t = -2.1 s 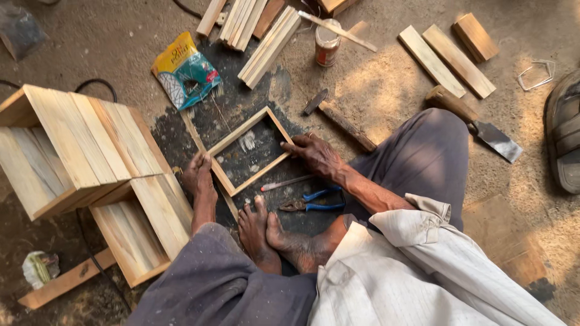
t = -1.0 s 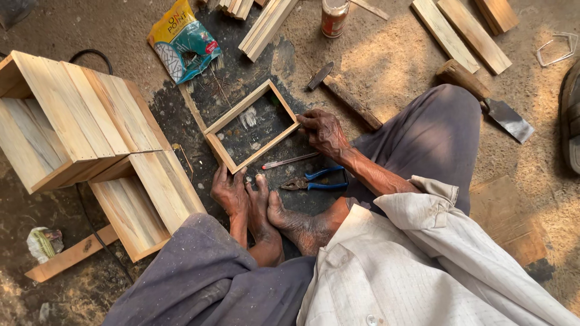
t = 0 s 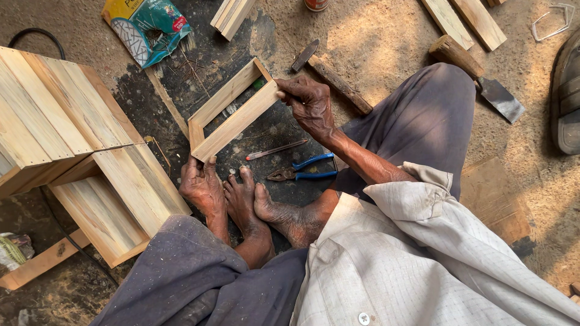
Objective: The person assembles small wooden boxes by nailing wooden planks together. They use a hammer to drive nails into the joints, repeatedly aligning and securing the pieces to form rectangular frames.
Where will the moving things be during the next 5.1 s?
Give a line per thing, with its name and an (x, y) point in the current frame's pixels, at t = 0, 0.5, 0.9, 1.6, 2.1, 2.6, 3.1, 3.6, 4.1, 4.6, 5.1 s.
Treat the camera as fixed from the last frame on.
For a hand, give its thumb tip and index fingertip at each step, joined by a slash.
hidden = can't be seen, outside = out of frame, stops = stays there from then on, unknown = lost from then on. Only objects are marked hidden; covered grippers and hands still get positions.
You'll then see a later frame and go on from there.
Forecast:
hammer with wooden handle: (334, 80) (334, 80) (334, 80) (334, 80) (334, 80) (334, 80) (334, 80) (334, 80) (334, 80) (337, 78) (305, 87)
left hand: (212, 157)/(197, 149) (209, 154)/(195, 148) (210, 151)/(194, 145) (212, 145)/(183, 133) (182, 112)/(195, 119) (171, 104)/(189, 127) (179, 117)/(169, 111) (194, 137)/(192, 128) (215, 141)/(191, 128) (250, 107)/(215, 85) (249, 107)/(215, 82)
right hand: (278, 94)/(274, 79) (276, 89)/(272, 75) (279, 86)/(274, 73) (267, 93)/(263, 58) (259, 91)/(260, 61) (251, 65)/(258, 65) (253, 82)/(255, 66) (268, 103)/(271, 81) (277, 118)/(283, 67) (333, 90)/(347, 68) (310, 96)/(314, 91)

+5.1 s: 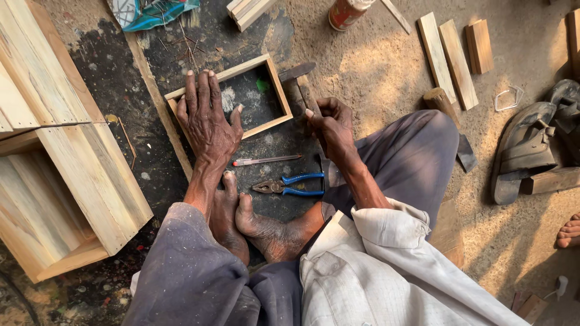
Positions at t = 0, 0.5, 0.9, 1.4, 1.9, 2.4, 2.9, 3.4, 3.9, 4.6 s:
small rectangular wooden frame: (228, 103) (229, 104) (229, 103) (249, 110) (249, 109) (247, 112) (232, 109) (37, 234) (8, 210) (10, 208)
hammer with wooden handle: (311, 104) (315, 88) (298, 69) (236, 86) (237, 95) (337, 81) (325, 81) (323, 81) stops
left hand: (240, 107)/(210, 72) (240, 107)/(212, 72) (241, 105)/(214, 70) (253, 115)/(240, 87) (255, 113)/(240, 84) (261, 154)/(256, 131) (245, 145)/(242, 148) (94, 220)/(81, 221) (68, 200)/(51, 204) (75, 199)/(56, 197)
right hand: (308, 112)/(312, 107) (311, 101)/(322, 94) (303, 82)/(308, 74) (253, 101)/(246, 70) (241, 102)/(212, 88) (337, 94)/(343, 67) (312, 97)/(327, 67) (307, 100)/(323, 67) (307, 100)/(322, 66) (309, 102)/(322, 72)

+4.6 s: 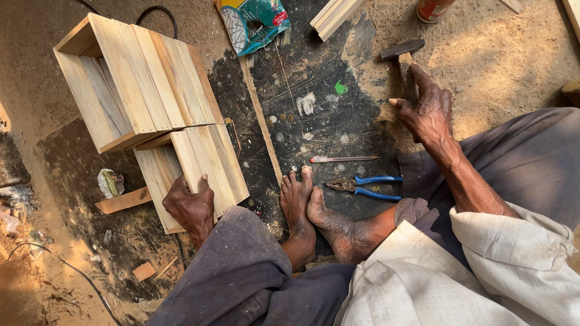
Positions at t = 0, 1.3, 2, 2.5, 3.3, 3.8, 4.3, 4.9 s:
small rectangular wooden frame: (169, 179) (303, 115) stops
hammer with wooden handle: (409, 83) (413, 84) (413, 90) (408, 92) (428, 120) (396, 112) (394, 111) (399, 111)
small metal nail: hidden hidden (268, 70) (269, 73) (357, 92) (356, 95) stops
left hand: (203, 179)/(194, 176) (258, 80)/(257, 73) (270, 69)/(264, 58) (264, 68)/(261, 63) (355, 95)/(349, 78) (357, 95)/(348, 80) stops
right hand: (396, 102)/(415, 69) (395, 104)/(421, 66) (396, 105)/(419, 64) (389, 99)/(406, 72) (423, 147)/(448, 108) (406, 137)/(411, 103) (405, 136)/(404, 110) (412, 136)/(406, 111)

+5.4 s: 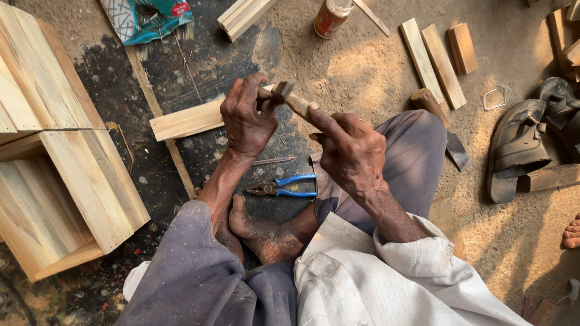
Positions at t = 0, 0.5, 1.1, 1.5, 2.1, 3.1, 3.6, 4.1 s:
hammer with wooden handle: (305, 110) (318, 109) (316, 110) (303, 111) (315, 108) (313, 116) (318, 110) (306, 113)
left hand: (279, 94)/(268, 81) (269, 94)/(267, 84) (268, 91)/(267, 84) (272, 93)/(268, 90) (276, 92)/(268, 84) (264, 102)/(267, 85) stops
right hand: (320, 134)/(314, 110) (317, 132)/(326, 110) (322, 128)/(325, 107) (322, 133)/(311, 112) (320, 129)/(319, 108) (327, 129)/(322, 111) (319, 130)/(326, 108) (315, 134)/(309, 113)

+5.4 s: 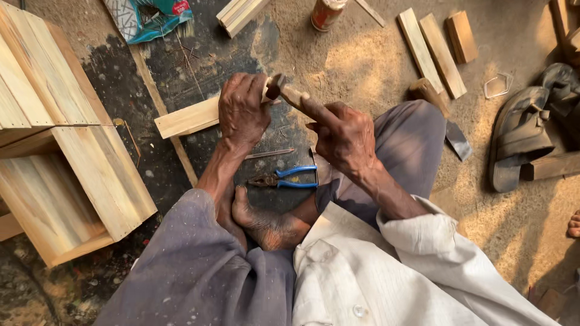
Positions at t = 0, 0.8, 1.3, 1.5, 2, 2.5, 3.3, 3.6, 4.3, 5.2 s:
small rectangular wooden frame: (215, 111) (215, 111) (216, 110) (216, 109) (216, 110) (218, 106) (216, 107) (209, 101) (208, 115) (205, 122)
hammer with wooden handle: (300, 101) (301, 101) (309, 99) (310, 94) (302, 101) (320, 80) (294, 94) (292, 91) (296, 95) (300, 102)
left hand: (268, 87)/(264, 79) (268, 98)/(262, 71) (269, 96)/(260, 71) (258, 96)/(260, 67) (260, 98)/(257, 68) (267, 103)/(259, 65) (189, 133)/(187, 120) (174, 116)/(176, 110) (193, 88)/(198, 85) (168, 61)/(168, 54)
right hand: (320, 124)/(303, 99) (312, 120)/(305, 98) (317, 116)/(318, 97) (315, 116)/(317, 93) (310, 120)/(307, 98) (327, 100)/(327, 73) (290, 102)/(291, 83) (289, 96)/(291, 81) (292, 100)/(295, 84) (292, 107)/(300, 91)

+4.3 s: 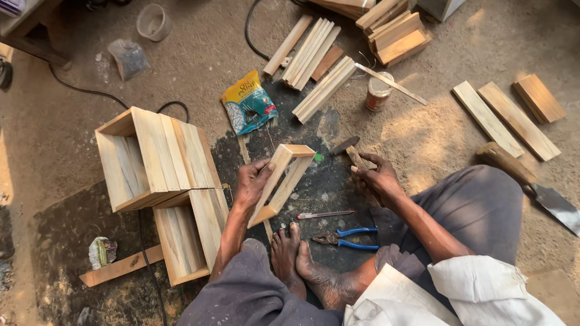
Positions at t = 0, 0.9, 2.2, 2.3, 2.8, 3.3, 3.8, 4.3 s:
hammer with wooden handle: (360, 164) (363, 170) (362, 167) (362, 167) (361, 166) (361, 166) (362, 164) (346, 166)
small metal nail: hidden hidden (261, 149) (258, 145) (262, 150) (306, 164) (312, 160) (315, 161)
left hand: (274, 164)/(278, 161) (262, 144)/(263, 139) (258, 146)/(257, 141) (256, 146)/(255, 140) (257, 147)/(258, 141) (299, 166)/(303, 160) (311, 160)/(307, 154) (313, 161)/(311, 157)

